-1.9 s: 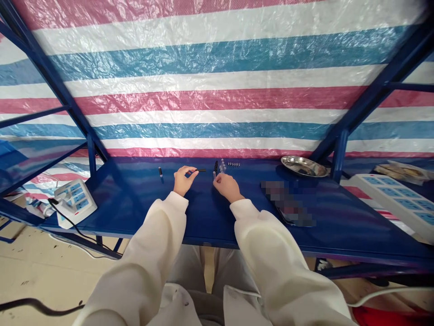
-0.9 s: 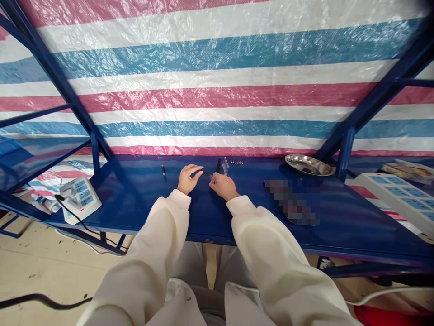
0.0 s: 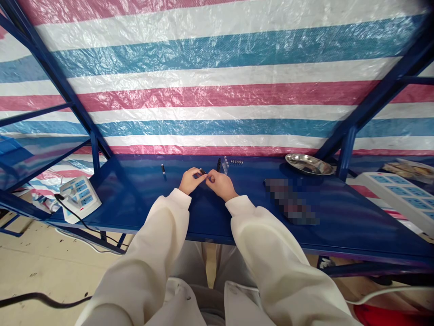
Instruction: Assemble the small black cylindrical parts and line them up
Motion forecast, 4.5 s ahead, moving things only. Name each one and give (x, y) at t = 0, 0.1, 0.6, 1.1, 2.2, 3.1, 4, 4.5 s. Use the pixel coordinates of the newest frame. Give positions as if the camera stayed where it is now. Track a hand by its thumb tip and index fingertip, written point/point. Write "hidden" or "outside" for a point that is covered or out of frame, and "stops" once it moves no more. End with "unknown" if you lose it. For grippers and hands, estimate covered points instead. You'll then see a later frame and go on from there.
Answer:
small black cylinder: (202, 171) (201, 171) (192, 171) (170, 168) stops
small clear cap: hidden hidden hidden hidden hidden hidden (224, 172) (214, 172)
left hand: (207, 175)/(204, 178) (207, 175)/(204, 177) (196, 175)/(194, 177) (173, 173)/(173, 174) (170, 172)/(169, 173) (216, 177)/(220, 167) (203, 172)/(203, 171) (203, 171)/(204, 170)
right hand: (207, 179)/(208, 179) (207, 178)/(207, 178) (205, 182)/(202, 176) (205, 183)/(201, 179) (213, 171)/(211, 171) (227, 176)/(229, 174) (225, 175)/(224, 177) (216, 178)/(216, 181)

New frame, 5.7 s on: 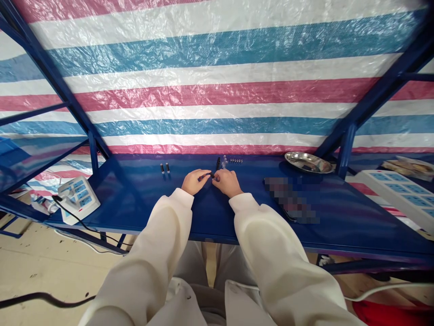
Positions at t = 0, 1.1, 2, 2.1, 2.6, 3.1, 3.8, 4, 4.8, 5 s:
small black cylinder: (208, 175) (205, 170) (173, 167) stops
left hand: (210, 176)/(212, 172) (208, 173)/(205, 170) (176, 170)/(175, 171) (175, 170)/(174, 172) (175, 170)/(174, 172) (175, 170)/(174, 172) (185, 170)/(182, 172) (208, 175)/(208, 165) (213, 169)/(213, 169) (208, 170)/(208, 169)
right hand: (214, 179)/(215, 180) (208, 177)/(210, 179) (205, 182)/(201, 178) (205, 182)/(201, 178) (205, 182)/(202, 180) (212, 175)/(211, 178) (226, 174)/(227, 173) (224, 173)/(226, 172) stops

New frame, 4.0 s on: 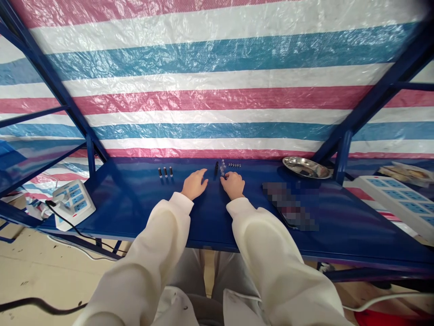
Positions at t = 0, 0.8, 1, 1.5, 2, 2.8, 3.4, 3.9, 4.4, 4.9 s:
small black cylinder: hidden hidden (205, 172) (202, 174) (205, 175) (208, 178) (206, 178) (204, 178) (200, 174) (182, 169)
small clear cap: hidden hidden hidden (222, 171) (211, 174) (212, 178) hidden hidden hidden hidden
left hand: (207, 179)/(207, 170) (211, 174)/(212, 174) (206, 174)/(206, 174) (201, 175)/(201, 176) (202, 176)/(202, 176) (208, 180)/(211, 172) (207, 179)/(208, 178) (206, 180)/(206, 178) (208, 179)/(205, 181) (185, 173)/(184, 173)
right hand: (223, 177)/(224, 176) (223, 176)/(224, 175) (222, 176)/(224, 174) (223, 175)/(223, 175) (213, 179)/(214, 181) (213, 180)/(214, 182) (209, 181)/(210, 183) (209, 181)/(210, 184) (207, 182)/(207, 182) (204, 186)/(200, 180)

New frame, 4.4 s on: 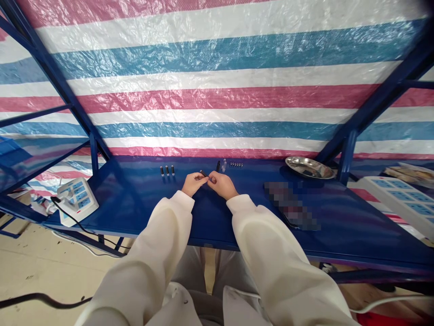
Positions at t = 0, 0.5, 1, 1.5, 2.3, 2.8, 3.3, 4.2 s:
small black cylinder: (202, 173) (184, 168) (177, 169) stops
small black cylinder: hidden hidden hidden hidden hidden (216, 167) (202, 169) (204, 171)
small clear cap: hidden hidden hidden hidden hidden hidden (223, 169) (213, 172)
left hand: (209, 178)/(206, 180) (186, 171)/(186, 172) (179, 173)/(179, 174) (180, 173)/(179, 174) (214, 177)/(221, 164) (215, 169)/(216, 169) (201, 171)/(200, 171) (203, 172)/(203, 171)
right hand: (208, 180)/(209, 181) (206, 185)/(202, 179) (206, 185)/(203, 183) (212, 179)/(212, 182) (223, 172)/(225, 172) (223, 171)/(225, 171) (223, 172)/(224, 172) (215, 177)/(215, 178)

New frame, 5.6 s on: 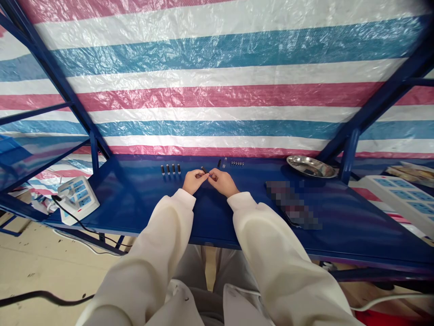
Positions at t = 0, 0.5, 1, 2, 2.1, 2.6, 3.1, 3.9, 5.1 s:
small black cylinder: (203, 170) (184, 168) stops
small black cylinder: (220, 162) (220, 162) (220, 162) (217, 164) (215, 165) (205, 171) (204, 167) (206, 169) (203, 172)
small clear cap: (225, 160) (225, 160) (225, 160) hidden hidden hidden (210, 168) (210, 169) hidden
left hand: (209, 174)/(207, 178) (186, 172)/(185, 173) (186, 171)/(185, 173) (210, 178)/(206, 185) (209, 177)/(207, 180) (203, 173)/(206, 169) (198, 169)/(201, 167) (204, 171)/(205, 168) (202, 171)/(204, 167)
right hand: (209, 177)/(208, 177) (208, 179)/(205, 177) (214, 175)/(212, 176) (216, 167)/(218, 168) (214, 169)/(216, 171) (209, 173)/(208, 175) (211, 170)/(209, 168) (212, 172)/(209, 171) (203, 178)/(205, 175)

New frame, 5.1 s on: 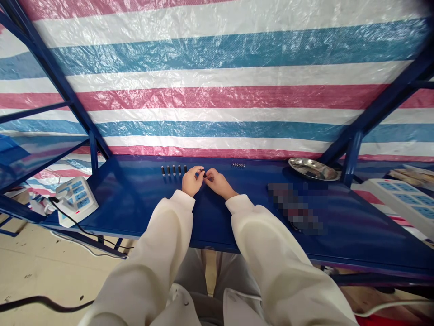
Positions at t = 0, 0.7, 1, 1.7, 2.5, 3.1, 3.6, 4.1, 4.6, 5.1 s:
small black cylinder: (204, 174) (193, 170) (191, 169) (192, 168) (192, 168) (192, 168) (192, 168) (192, 168) (206, 173) (211, 170)
small clear cap: hidden hidden hidden hidden hidden hidden hidden hidden (210, 174) (219, 170)
left hand: (203, 172)/(205, 169) (179, 158)/(182, 164) (179, 160)/(182, 165) (208, 180)/(208, 185) (209, 181)/(208, 186) (209, 181)/(208, 186) (196, 171)/(194, 164) (196, 171)/(191, 161) (199, 171)/(202, 169) (211, 172)/(209, 170)
right hand: (204, 179)/(206, 177) (193, 176)/(194, 175) (191, 176)/(193, 174) (210, 186)/(211, 178) (210, 186)/(209, 179) (210, 186)/(209, 179) (209, 186)/(209, 179) (210, 186)/(209, 179) (212, 178)/(210, 175) (218, 168)/(220, 177)

